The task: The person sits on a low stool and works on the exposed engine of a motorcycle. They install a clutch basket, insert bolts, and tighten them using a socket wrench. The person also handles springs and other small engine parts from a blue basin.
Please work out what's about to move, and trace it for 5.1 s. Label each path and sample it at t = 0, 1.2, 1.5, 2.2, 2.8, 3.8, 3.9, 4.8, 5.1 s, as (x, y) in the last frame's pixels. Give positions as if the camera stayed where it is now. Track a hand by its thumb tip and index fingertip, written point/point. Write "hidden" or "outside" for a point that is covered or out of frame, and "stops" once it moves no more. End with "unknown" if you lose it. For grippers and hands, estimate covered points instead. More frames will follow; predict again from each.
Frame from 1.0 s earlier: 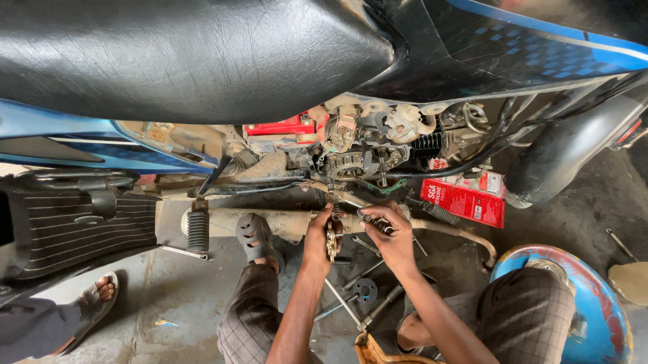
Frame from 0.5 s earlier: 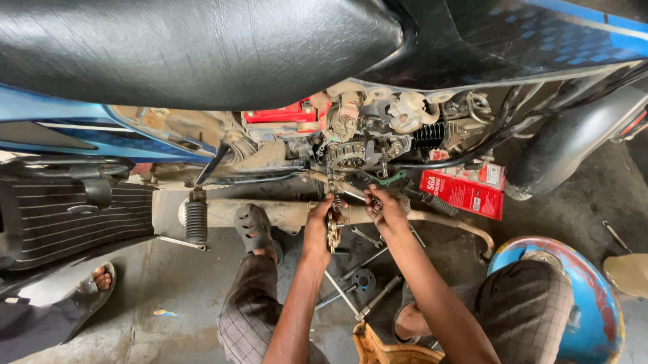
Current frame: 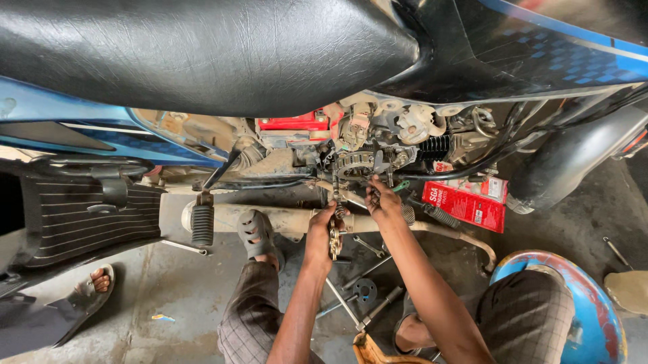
bunch of dark clutch springs: (374, 199) (369, 194) (368, 202) (358, 224) (356, 199) (352, 210) (351, 214) hidden hidden
left hand: (330, 203)/(345, 213) (333, 204)/(347, 214) (332, 204)/(347, 213) (337, 209)/(342, 209) (332, 212)/(340, 211) (336, 210)/(337, 207) (337, 216)/(336, 210) (343, 215)/(336, 205) (343, 218)/(335, 207)
right hand: (372, 169)/(367, 175) (370, 166)/(369, 170) (370, 179)/(367, 181) (359, 205)/(356, 210) (359, 173)/(354, 181) (357, 188)/(345, 192) (361, 201)/(344, 200) (366, 188)/(361, 184) (360, 176)/(361, 173)

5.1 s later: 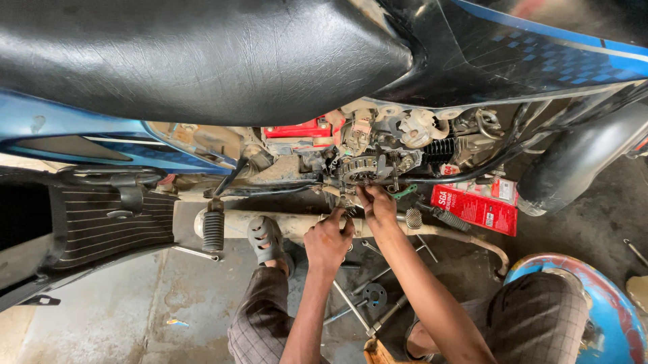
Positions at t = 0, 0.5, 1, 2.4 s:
steel clutch coil spring: (343, 219) (345, 220) (350, 216) (359, 212)
right hand: (367, 181)/(367, 178) (362, 173)/(362, 172) (360, 171)/(364, 169) (368, 206)/(359, 202)

